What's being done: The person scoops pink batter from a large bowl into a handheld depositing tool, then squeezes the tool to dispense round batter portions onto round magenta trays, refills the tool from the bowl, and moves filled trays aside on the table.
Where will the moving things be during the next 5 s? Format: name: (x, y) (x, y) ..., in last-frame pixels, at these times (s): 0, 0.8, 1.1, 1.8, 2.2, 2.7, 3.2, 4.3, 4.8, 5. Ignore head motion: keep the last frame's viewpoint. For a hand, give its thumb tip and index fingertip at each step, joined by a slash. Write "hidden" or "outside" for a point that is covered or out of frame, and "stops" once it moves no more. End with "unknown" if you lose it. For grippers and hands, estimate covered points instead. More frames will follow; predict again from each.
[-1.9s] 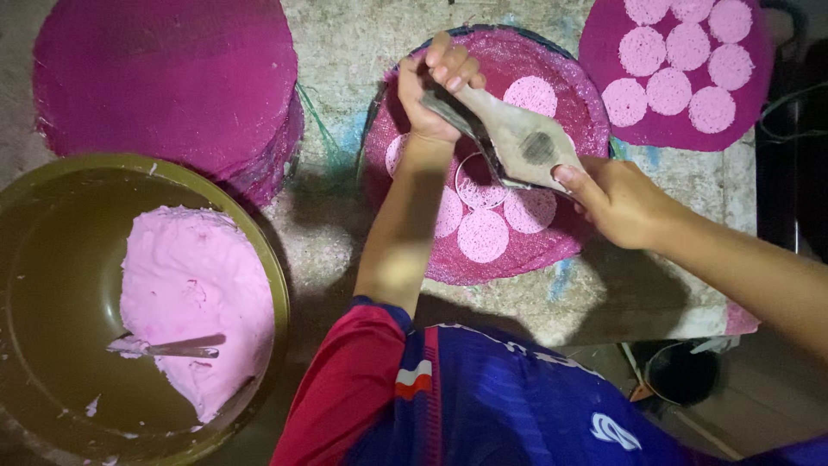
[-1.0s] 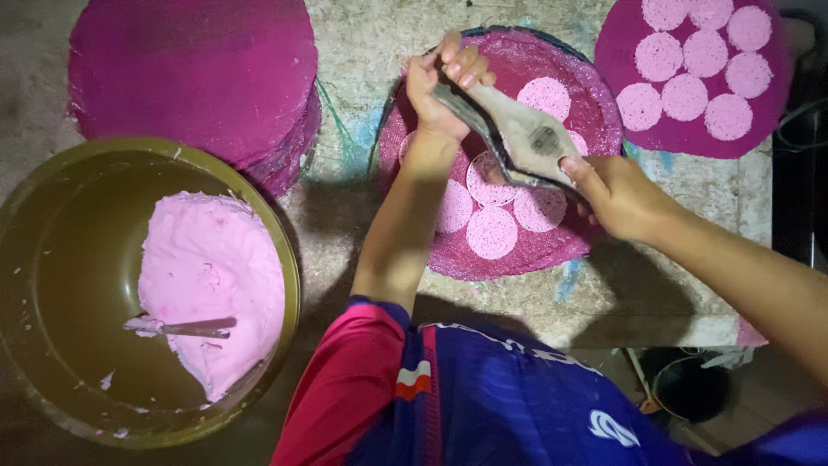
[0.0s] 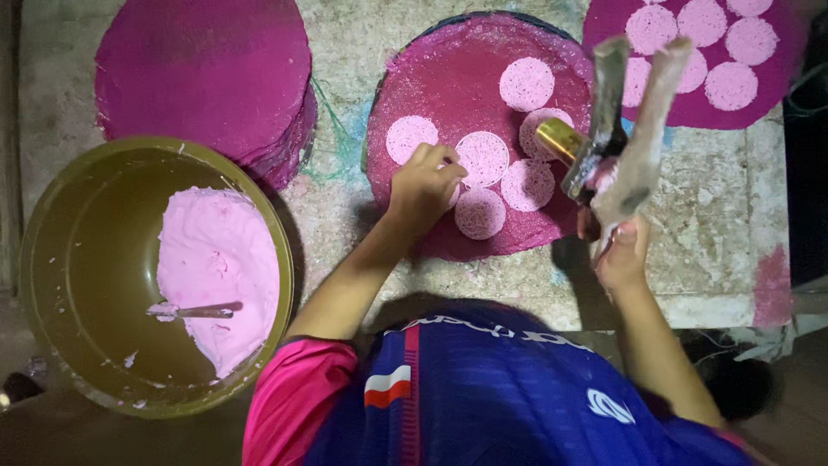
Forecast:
wooden batter press with brass nozzle: (613, 168) (630, 198) (628, 199) (652, 218) (658, 228) (658, 221) (661, 227) (571, 231) (538, 220) (430, 209)
white ring mold: (481, 159) (481, 164) (481, 164) (484, 167) (483, 168) (485, 168) (477, 137) (436, 178) stops
round magenta tray mat: (486, 137) (486, 137) (486, 137) (486, 137) (486, 137) (486, 137) (486, 137) (475, 159) stops
left hand: (458, 178)/(462, 178) (467, 179)/(465, 179) (480, 202)/(466, 192) (487, 189)/(485, 195) (492, 200)/(492, 201) (496, 197)/(493, 150) (505, 182)/(479, 102) (408, 242)/(354, 188) (419, 219)/(367, 160) (340, 151)/(366, 120)
right hand: (636, 233)/(591, 205) (650, 263)/(609, 214) (647, 262)/(607, 216) (674, 282)/(627, 235) (680, 295)/(634, 246) (679, 287)/(634, 241) (679, 292)/(629, 247) (578, 297)/(543, 256) (552, 279)/(516, 267) (489, 222)/(485, 250)

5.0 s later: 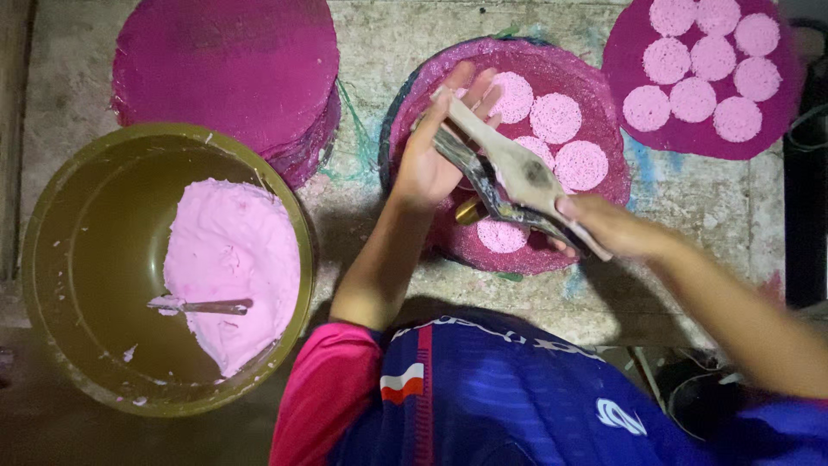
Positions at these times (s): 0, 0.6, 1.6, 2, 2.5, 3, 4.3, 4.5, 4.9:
wooden batter press with brass nozzle: (512, 179) (448, 149) (482, 134) (527, 119) (656, 183) (603, 318) outside outside outside
left hand: (443, 110)/(461, 86) (357, 96)/(371, 112) (392, 74)/(403, 95) (472, 187)/(472, 164) (504, 206)/(499, 177) (572, 398)/(600, 357) outside outside outside
right hand: (567, 195)/(553, 227) (479, 155)/(504, 178) (514, 138)/(545, 148) (579, 140)/(577, 154) (709, 238)/(644, 223) (626, 319)/(586, 386) outside outside outside

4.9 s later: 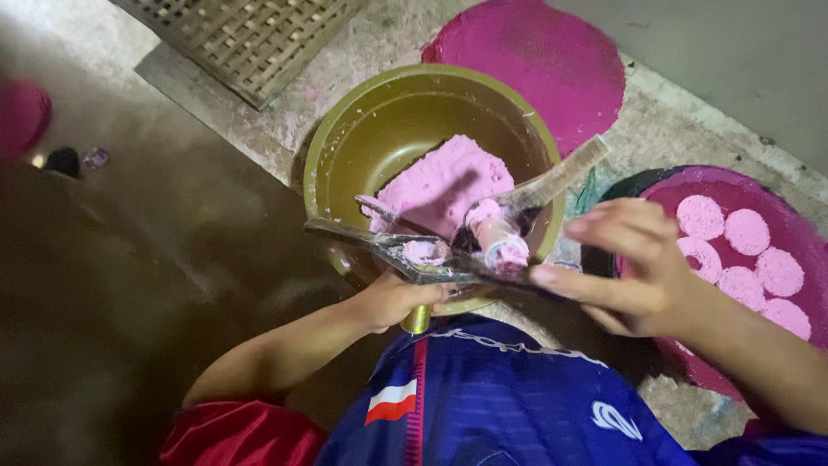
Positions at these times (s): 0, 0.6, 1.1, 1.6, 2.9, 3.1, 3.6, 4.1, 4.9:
wooden batter press with brass nozzle: (453, 252) (315, 193) (317, 193) (322, 196) (435, 193) (448, 196) (442, 191) (401, 162) (343, 131)
metal batter knife: (396, 219) (390, 202) (426, 213) (471, 228) (491, 204) (471, 218) (473, 199) (420, 180) (421, 220)
left hand: (441, 295)/(447, 282) (343, 216)/(337, 209) (349, 209)/(345, 206) (350, 206)/(325, 187) (446, 212)/(435, 163) (454, 210)/(457, 168) (452, 205)/(449, 168) (415, 175)/(396, 152) (373, 174)/(373, 165)
right hand: (562, 278)/(531, 263) (392, 215)/(406, 214) (385, 196)/(359, 195) (478, 233)/(472, 230) (569, 230)/(551, 203) (497, 231)/(497, 219) (524, 224)/(510, 205) (470, 224)/(458, 193) (459, 241)/(446, 203)

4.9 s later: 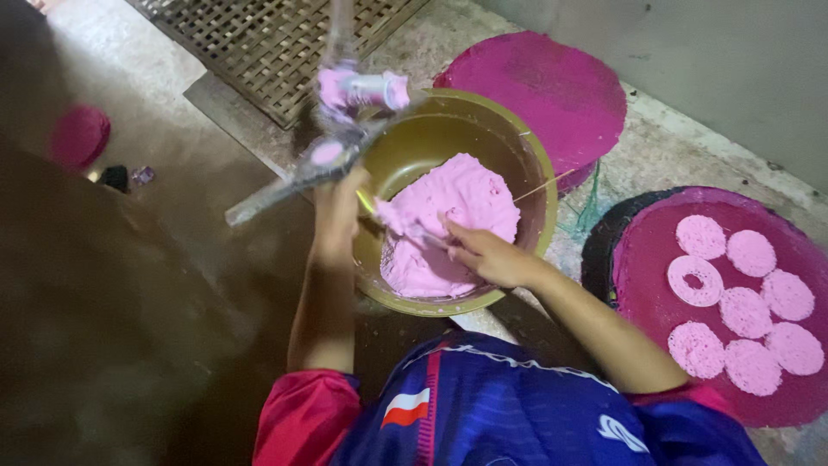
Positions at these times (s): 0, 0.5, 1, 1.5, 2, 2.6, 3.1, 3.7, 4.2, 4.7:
wooden batter press with brass nozzle: (334, 132) (592, 338) (776, 420) outside (795, 251) (810, 267) outside outside outside outside
white ring mold: (695, 281) (695, 281) (695, 281) (695, 281) (695, 281) (695, 281) (718, 284) (713, 285) (703, 305) (684, 318)
metal batter knife: (417, 230) (411, 251) stops
left hand: (363, 177)/(364, 168) (595, 368)/(601, 337) (750, 451)/(756, 394) (773, 175)/(825, 192) (713, 147)/(739, 166) (718, 222)/(727, 219) (693, 285)/(723, 270) (708, 318)/(720, 247) (689, 335)/(709, 263) (712, 338)/(712, 253)
right hand: (448, 246)/(437, 206) (748, 387)/(764, 373) outside outside/(814, 378) outside/(797, 337) outside/(818, 346) outside outside outside outside/(800, 390)

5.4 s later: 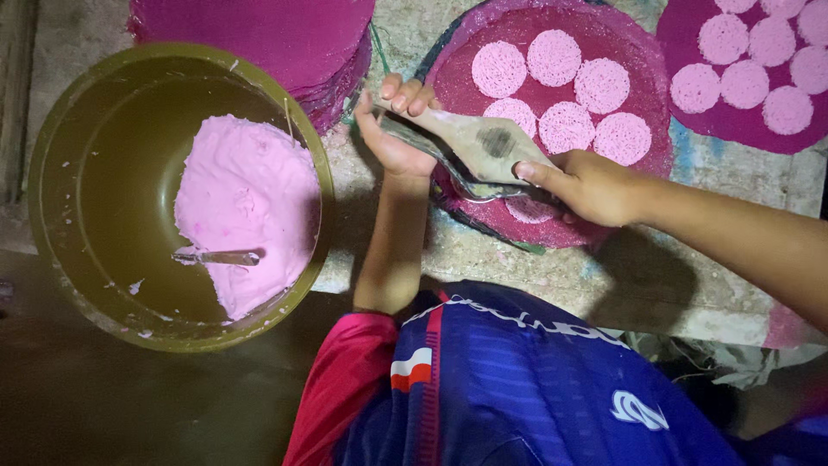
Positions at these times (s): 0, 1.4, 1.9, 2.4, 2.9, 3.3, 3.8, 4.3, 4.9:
wooden batter press with brass nozzle: (481, 150) (491, 131) (596, 121) (714, 170) (686, 170) (481, 368) (381, 438) (134, 262) (44, 278)
white ring mold: (479, 176) (479, 176) (482, 176) (458, 116) (453, 99) stops
metal batter knife: (217, 258) (217, 258) (217, 258) (217, 258) (217, 258) (217, 258) (217, 258) (217, 258) (241, 265)
left hand: (366, 97)/(388, 103) (384, 70)/(399, 81) (494, 217)/(461, 139) (471, 150)/(430, 68) (453, 124)/(443, 66) (547, 353)/(552, 341) (289, 391)/(309, 361) (157, 303)/(145, 283) (77, 273)/(42, 266)
right hand: (524, 168)/(550, 205) (526, 149)/(550, 164) (646, 188)/(586, 179) (742, 236)/(669, 182) (637, 240)/(632, 228) (549, 328)/(545, 299) (450, 454)/(458, 408) (121, 212)/(18, 199) (190, 236)/(183, 230)

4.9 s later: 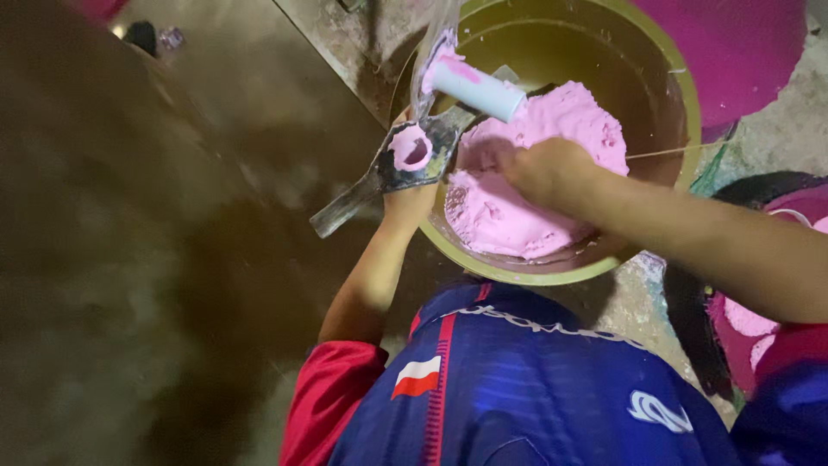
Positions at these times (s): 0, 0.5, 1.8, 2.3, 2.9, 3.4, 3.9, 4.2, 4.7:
wooden batter press with brass nozzle: (419, 127) (422, 133) (495, 157) (468, 127) (484, 98) (449, 62) (714, 367) outside outside
white ring mold: (787, 227) (787, 227) (787, 227) (787, 227) (787, 227) (787, 227) (787, 227) (787, 227) (778, 260)
metal batter knife: (532, 240) (548, 257) (557, 210) (547, 174) (531, 118) (519, 158) (506, 191) stops
left hand: (442, 143)/(427, 117) (446, 152)/(433, 118) (520, 184)/(526, 140) (494, 144)/(488, 90) (505, 133)/(473, 66) (469, 123)/(476, 108) (644, 355)/(676, 328) outside outside
right hand: (508, 178)/(500, 166) (615, 295)/(562, 252) (685, 291)/(654, 235) (661, 255)/(660, 220) (582, 180)/(577, 143) (556, 190)/(556, 148) outside outside outside/(824, 462)

